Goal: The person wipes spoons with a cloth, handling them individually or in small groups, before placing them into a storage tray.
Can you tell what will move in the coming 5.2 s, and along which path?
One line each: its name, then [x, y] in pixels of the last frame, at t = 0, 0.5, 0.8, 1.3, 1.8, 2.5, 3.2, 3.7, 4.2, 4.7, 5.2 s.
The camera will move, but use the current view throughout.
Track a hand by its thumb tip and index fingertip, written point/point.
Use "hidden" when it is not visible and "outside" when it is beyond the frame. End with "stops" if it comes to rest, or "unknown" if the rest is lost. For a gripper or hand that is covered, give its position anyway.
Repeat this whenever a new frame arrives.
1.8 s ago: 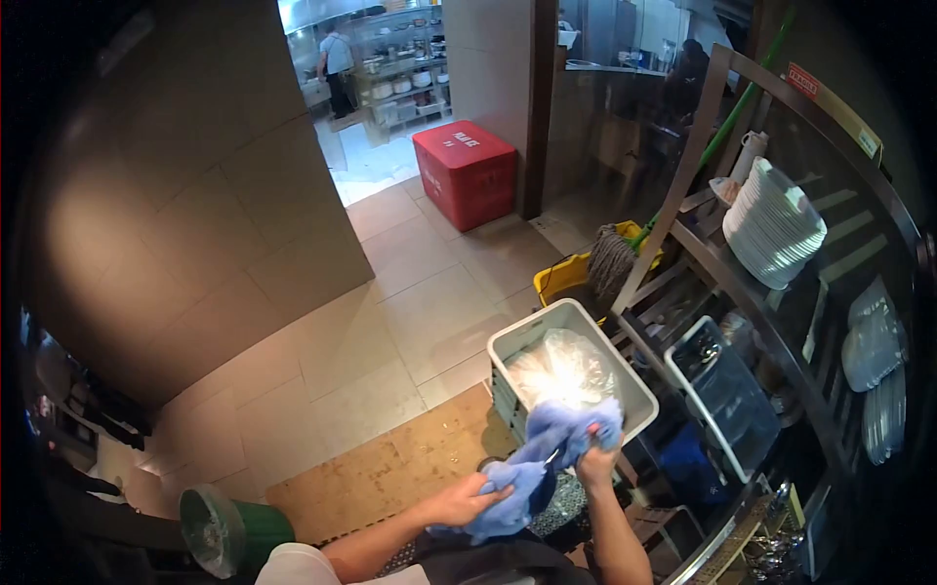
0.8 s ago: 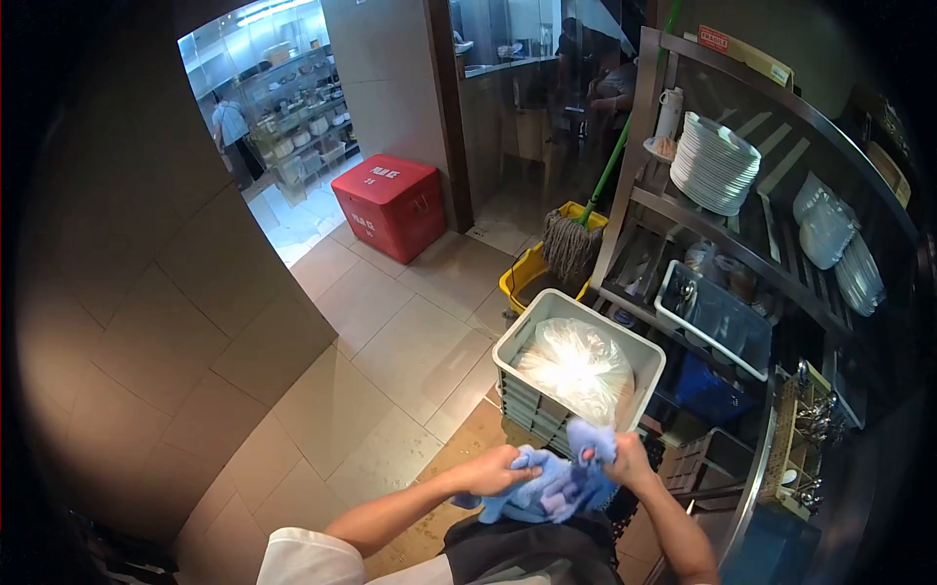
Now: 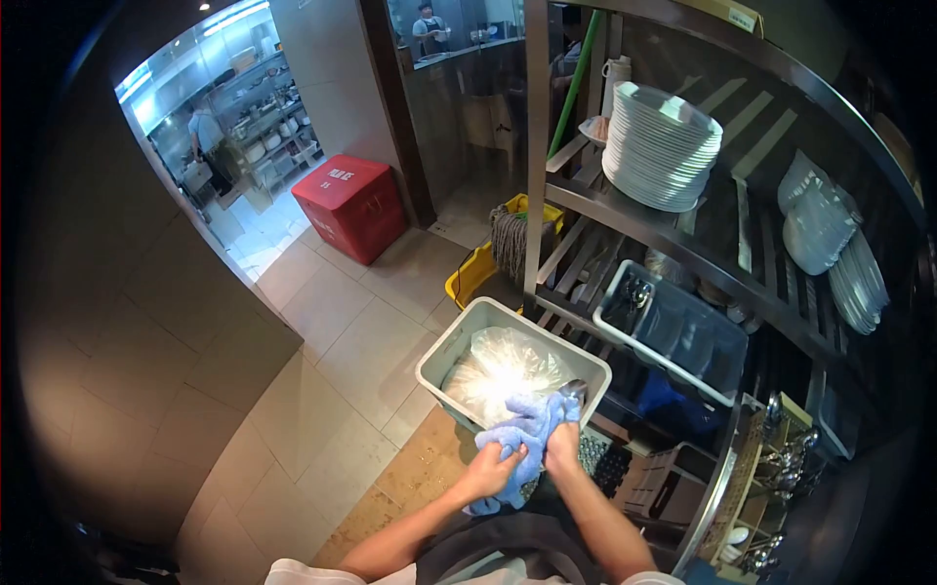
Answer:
light blue cloth: [520, 443] [549, 404] [576, 397] [524, 370] [588, 303] [672, 331] [721, 336] [683, 333] [667, 343] [686, 354] [691, 363]
metal spoon: [571, 395] [569, 358] [618, 335] hidden hidden hidden hidden hidden hidden hidden hidden
bunch of metal spoons: hidden hidden hidden hidden [782, 449] [790, 467] [791, 460] [791, 463] [797, 450] [797, 457] [794, 469]
left hand: [526, 448]/[525, 453] [547, 406]/[552, 404] [558, 401]/[552, 417] [433, 323]/[460, 324] [578, 290]/[581, 266] [681, 325]/[672, 310] [723, 330]/[708, 322] [686, 316]/[678, 308] [676, 325]/[672, 316] [692, 335]/[688, 337] [699, 342]/[691, 340]
right hand: [561, 396]/[551, 394] [564, 391]/[554, 391] [608, 355]/[603, 358] [619, 383]/[601, 381] [736, 465]/[739, 470] [781, 466]/[790, 487] [784, 462]/[795, 477] [775, 475]/[795, 480] [783, 446]/[805, 459] [786, 450]/[800, 455] [788, 463]/[799, 462]

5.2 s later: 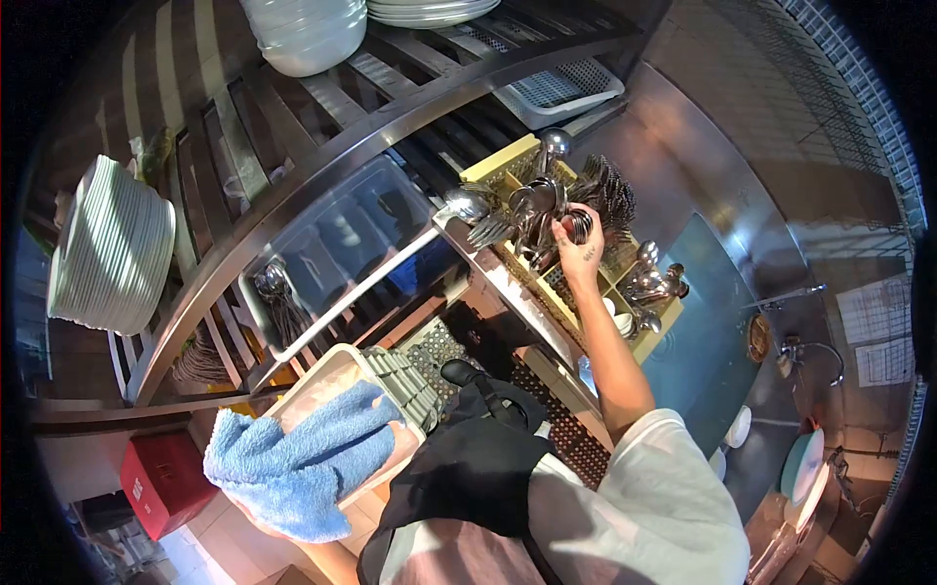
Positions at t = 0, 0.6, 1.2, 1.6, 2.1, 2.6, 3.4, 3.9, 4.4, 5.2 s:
light blue cloth: [297, 462] [295, 442] [286, 429] [282, 458] [286, 442] [298, 429] [317, 513] [276, 535] [325, 536] [346, 566]
bunch of metal spoons: [574, 225] [566, 220] [557, 212] [538, 205] [526, 218] [528, 217] [570, 209] [567, 239] [311, 517] [291, 549]
left hand: [274, 436]/[270, 448] [282, 412]/[274, 430] [289, 403]/[282, 419] [260, 436]/[256, 451] [228, 434]/[241, 426] [267, 444]/[271, 423] [309, 504]/[302, 500] [243, 549]/[238, 518] [323, 550]/[331, 510] [355, 569]/[344, 549]
right hand: [558, 222]/[571, 206] [553, 220]/[561, 203] [539, 219]/[552, 195] [528, 223]/[539, 181] [514, 232]/[522, 195] [515, 232]/[522, 203] [555, 209]/[566, 186] [580, 230]/[573, 184] [309, 518]/[295, 498] [297, 558]/[290, 551]

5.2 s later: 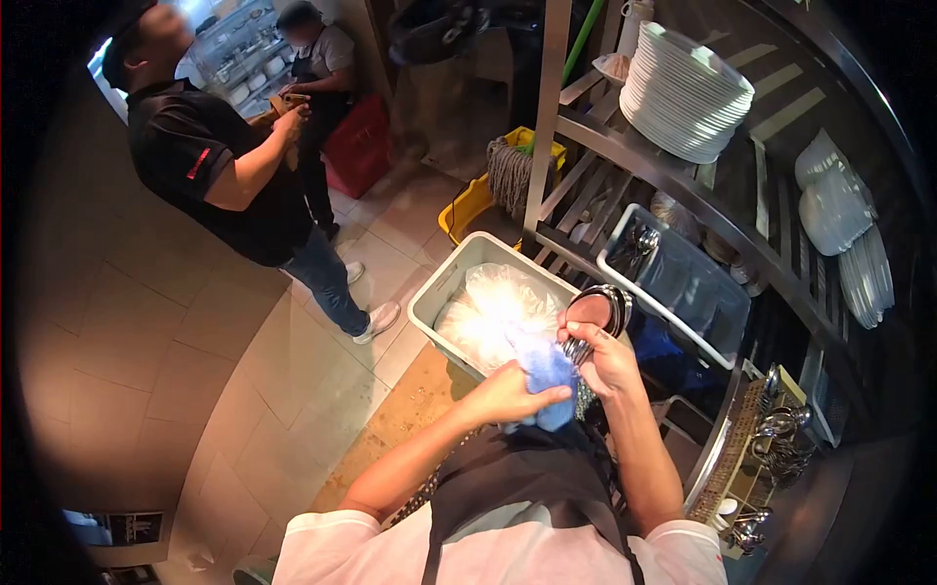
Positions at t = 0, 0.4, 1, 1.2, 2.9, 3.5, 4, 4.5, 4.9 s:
light blue cloth: [543, 380] [543, 417] [567, 376] [569, 354] [593, 381] [573, 348] [614, 328] [610, 315] [605, 300]
bunch of metal spoons: [591, 322] [558, 329] [539, 283] [500, 255] [506, 318] [595, 320] [586, 281] [569, 262] [591, 261]
left hand: [566, 394]/[561, 375] [545, 402]/[560, 384] [578, 349]/[567, 337] [542, 318]/[538, 314] [517, 369]/[514, 366] [584, 382]/[583, 359] [606, 338]/[602, 330] [598, 304]/[596, 304] [598, 304]/[597, 301]
right hand: [574, 328]/[568, 317] [551, 346]/[537, 319] [600, 335]/[567, 335] [572, 380]/[560, 394] [665, 326]/[676, 313] [592, 331]/[593, 320] [623, 285]/[627, 270] [647, 275]/[642, 271] [615, 262]/[614, 257]

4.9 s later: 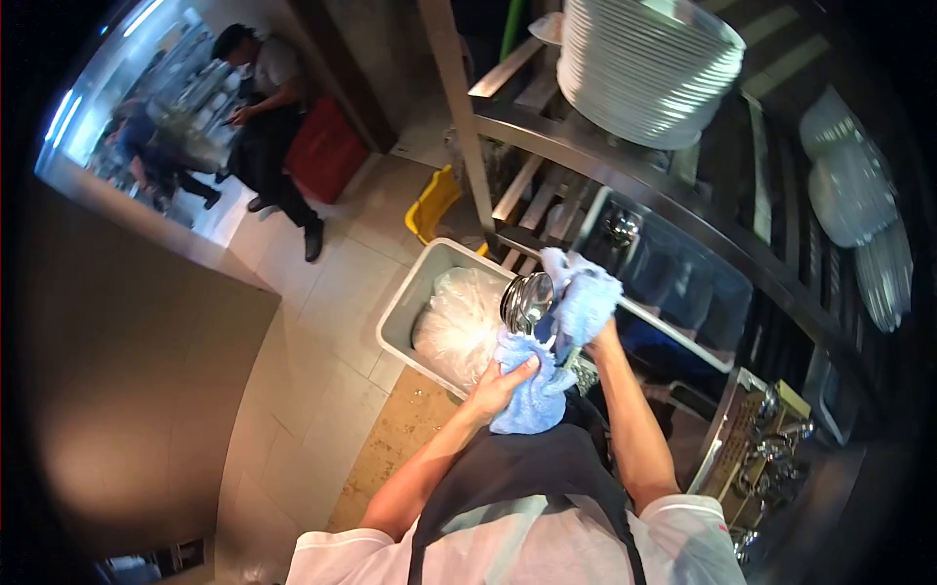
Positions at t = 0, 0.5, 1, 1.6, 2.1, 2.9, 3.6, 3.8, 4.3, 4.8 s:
light blue cloth: [549, 347] [549, 343] [551, 343] [559, 332] [564, 344] [566, 346] [585, 323] [587, 327] [578, 326] [569, 338]
bunch of metal spoons: [526, 306] [531, 302] [532, 308] [510, 297] [511, 294] [545, 289] [555, 286] [537, 283] [535, 279] [548, 288]
metal spoon: hidden hidden hidden [564, 326] [564, 333] [608, 288] hidden hidden hidden hidden
left hand: [534, 361]/[537, 352] [548, 366]/[543, 347] [553, 368]/[545, 344] [535, 359]/[531, 347] [538, 347]/[535, 337] [564, 332]/[564, 332] [568, 337]/[567, 332] [560, 333]/[558, 331] [561, 327]/[561, 327] [555, 323]/[557, 327]
right hand: [566, 292]/[564, 285] [565, 286]/[564, 274] [572, 283]/[569, 270] [607, 261]/[604, 254] [615, 285]/[610, 284] [585, 307]/[577, 299] [624, 267]/[616, 269] [634, 273]/[626, 270] [611, 291]/[606, 282] [588, 298]/[579, 306]

